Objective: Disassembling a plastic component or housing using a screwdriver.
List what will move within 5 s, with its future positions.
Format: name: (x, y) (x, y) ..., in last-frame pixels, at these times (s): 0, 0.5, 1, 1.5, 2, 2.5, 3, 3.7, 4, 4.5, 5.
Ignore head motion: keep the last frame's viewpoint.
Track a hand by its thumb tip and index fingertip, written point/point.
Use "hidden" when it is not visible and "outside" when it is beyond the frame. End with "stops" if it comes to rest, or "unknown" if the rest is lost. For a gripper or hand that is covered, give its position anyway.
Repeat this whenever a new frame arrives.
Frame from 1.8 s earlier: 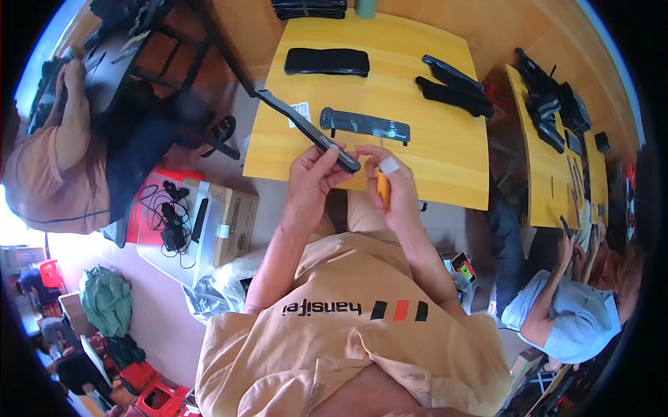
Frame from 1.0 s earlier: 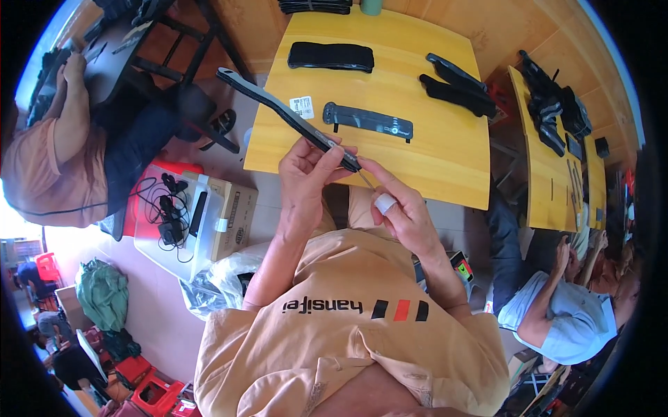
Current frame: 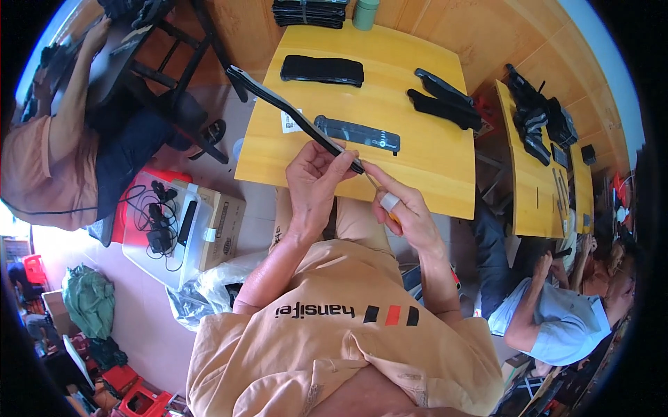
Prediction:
stack of gray hook-and-loop straps: (296, 115) (290, 116) (284, 133) (281, 135) (274, 151) (279, 128) (271, 156) (275, 172) (276, 144) (280, 136) (300, 121)
orange-handled screwdriver: (384, 201) (385, 203) (383, 202) (378, 200) (373, 196) (377, 192) (370, 185) stops
left hand: (348, 151)/(342, 147) (354, 161)/(345, 147) (351, 162)/(345, 147) (347, 158)/(342, 145) (347, 163)/(339, 149) (337, 153)/(335, 141) (351, 167)/(344, 152) (349, 172)/(343, 154) (347, 166)/(340, 151) (336, 160)/(338, 148) (337, 153)/(340, 145)
right hand: (387, 196)/(368, 165) (386, 198)/(369, 166) (381, 196)/(369, 161) (381, 190)/(368, 155) (374, 191)/(363, 156) (378, 190)/(363, 160) (371, 187)/(363, 155) (370, 189)/(362, 157) (373, 188)/(364, 160) stops

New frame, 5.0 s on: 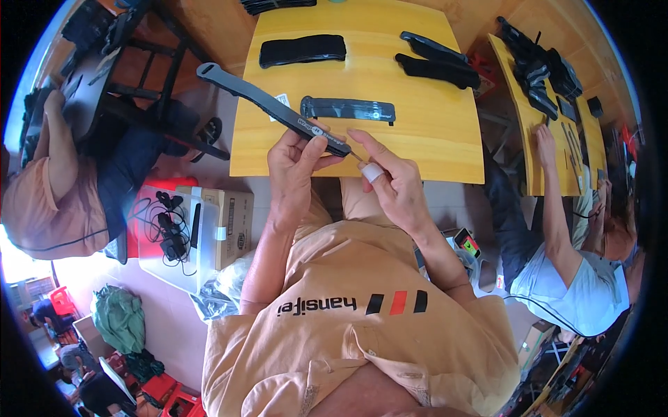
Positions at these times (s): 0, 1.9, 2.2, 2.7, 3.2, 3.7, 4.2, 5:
stack of gray hook-and-loop straps: (276, 108) (312, 108) (345, 162) (335, 200) (335, 181) (334, 146) (328, 133) (303, 114)
orange-handled screwdriver: (364, 167) (361, 180) (377, 185) (360, 198) (376, 184) (390, 168) (388, 163) (370, 185)
left hand: (320, 135)/(323, 126) (339, 163)/(339, 174) (342, 166)/(342, 180) (302, 162)/(309, 175) (347, 186)/(339, 159) (347, 175)/(352, 147) (348, 171)/(364, 147) (333, 159)/(336, 161)
right hand: (370, 167)/(353, 139) (361, 182)/(341, 163) (365, 174)/(346, 161) (347, 179)/(326, 169) (369, 170)/(356, 169) (366, 176)/(362, 163) (374, 165)/(364, 157) (355, 179)/(355, 170)

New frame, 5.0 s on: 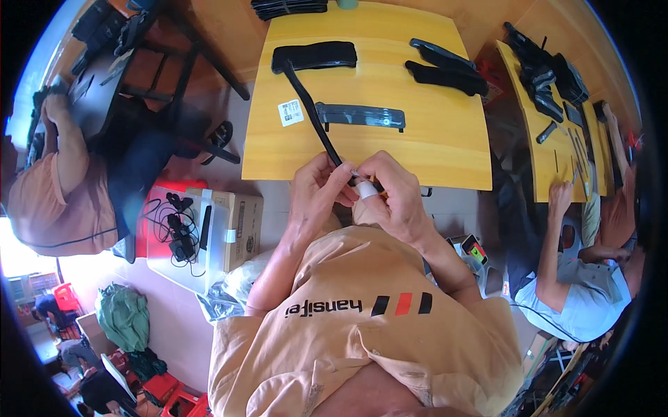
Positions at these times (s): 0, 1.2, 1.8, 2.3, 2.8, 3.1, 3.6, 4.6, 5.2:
stack of gray hook-and-loop straps: (315, 120) (286, 126) (285, 120) (283, 128) (371, 139) (368, 134) (344, 125) (310, 135) (311, 135)
orange-handled screwdriver: (380, 189) (379, 190) (373, 186) (369, 186) (369, 186) (380, 185) (393, 183) (374, 192) (375, 196)
left hand: (345, 164)/(347, 165) (346, 168)/(348, 159) (353, 170)/(353, 157) (351, 166)/(354, 160) (345, 164)/(352, 173) (343, 164)/(354, 169) (328, 159)/(344, 165) (332, 153)/(343, 149) (331, 153)/(343, 151)
right hand: (366, 183)/(366, 174) (380, 196)/(364, 167) (385, 194)/(361, 158) (378, 189)/(357, 155) (376, 190)/(358, 163) (369, 181)/(353, 159) (364, 182)/(359, 167) (376, 197)/(364, 150) (377, 197)/(356, 161)

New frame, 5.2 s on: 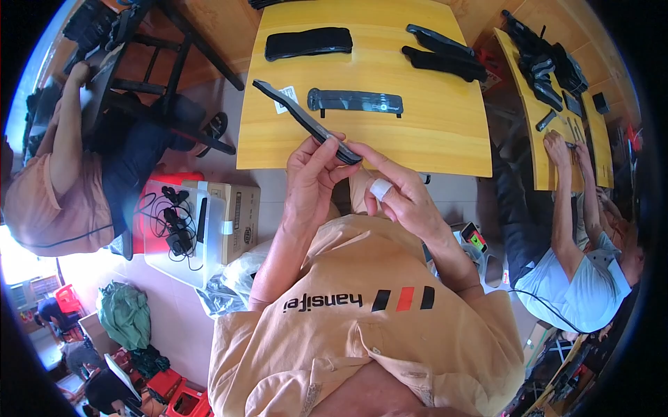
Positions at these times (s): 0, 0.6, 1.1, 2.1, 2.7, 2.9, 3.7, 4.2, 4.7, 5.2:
stack of gray hook-and-loop straps: (307, 121) (302, 117) (299, 110) (304, 111) (301, 115) (306, 111) (312, 110) (346, 115) (364, 138) (385, 144)
orange-handled screwdriver: (374, 182) (375, 183) (374, 176) (373, 178) (384, 189) (369, 175) (388, 198) (376, 194) (399, 203) (477, 185)
left hand: (328, 139)/(340, 137) (333, 142)/(340, 136) (336, 143)/(339, 136) (342, 148)/(344, 142) (341, 149)/(341, 141) (344, 151)/(339, 138) (349, 163)/(346, 137) (354, 182)/(360, 160) (367, 201)/(379, 172) (362, 187)/(367, 196)
right hand: (376, 184)/(354, 146) (374, 183)/(354, 147) (378, 181)/(357, 144) (384, 186)/(360, 158) (367, 177)/(354, 162) (365, 173)/(353, 161) (369, 175)/(358, 165) (363, 192)/(368, 189) (382, 186)/(396, 196) (379, 185)/(389, 197)

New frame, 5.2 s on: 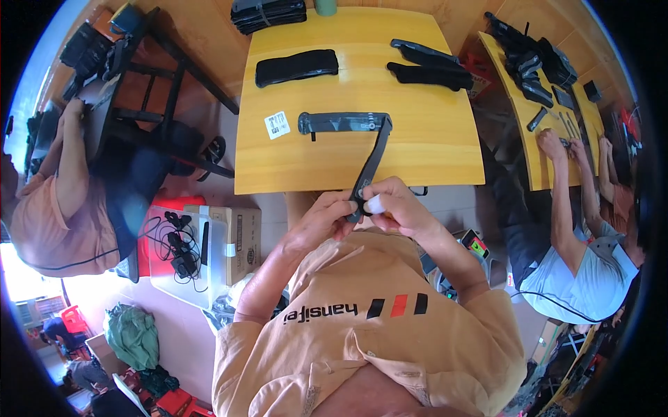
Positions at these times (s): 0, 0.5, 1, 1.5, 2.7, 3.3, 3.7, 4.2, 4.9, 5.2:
stack of gray hook-and-loop straps: (375, 162) (359, 233) (275, 148) (270, 143) stops
single gray hook-and-loop strap: hidden (496, 163) (508, 116) (438, 108) (347, 143) (348, 127) stops
orange-handled screwdriver: (466, 194) (522, 174) (520, 146) hidden (417, 170) (408, 133) stops
left hand: (353, 205)/(359, 213) (288, 258)/(288, 271) (271, 178)/(276, 189) (303, 177)/(301, 174) (300, 147)/(301, 146) (301, 133)/(299, 135) stops
right hand: (368, 202)/(379, 213) (554, 137)/(549, 156) (511, 136)/(511, 143) (478, 142)/(480, 139) (399, 156)/(397, 157) (392, 135)/(392, 132) stops

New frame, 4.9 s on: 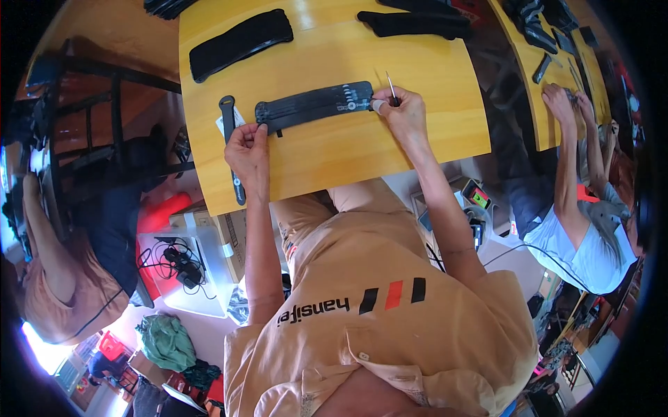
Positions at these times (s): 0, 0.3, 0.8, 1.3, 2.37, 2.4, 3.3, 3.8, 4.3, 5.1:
stack of gray hook-and-loop straps: (230, 138) (230, 138) (230, 138) (230, 138) (230, 138) (230, 138) (221, 151) (256, 152) (247, 152) (234, 162)
single gray hook-and-loop strap: (316, 113) (317, 112) (316, 112) (315, 113) (315, 116) (315, 117) (311, 128) stops
orange-handled screwdriver: (394, 98) (394, 97) (393, 97) (391, 96) (386, 87) (386, 87) (415, 128) (320, 214) (358, 224) (348, 237)
left hand: (263, 126)/(260, 129) (262, 126)/(261, 129) (261, 125)/(260, 128) (262, 125)/(259, 128) (261, 118)/(255, 124) (261, 118)/(255, 124) (231, 171)/(223, 172) (274, 175)/(273, 170) (270, 188)/(286, 173) (285, 204)/(286, 181)
right hand: (377, 104)/(376, 100) (377, 104)/(375, 100) (376, 103)/(376, 100) (376, 103)/(376, 98) (375, 91)/(376, 92) (375, 90)/(376, 91) (401, 109)/(395, 104) (297, 215)/(296, 196) (343, 200)/(323, 195) (349, 235)/(319, 194)

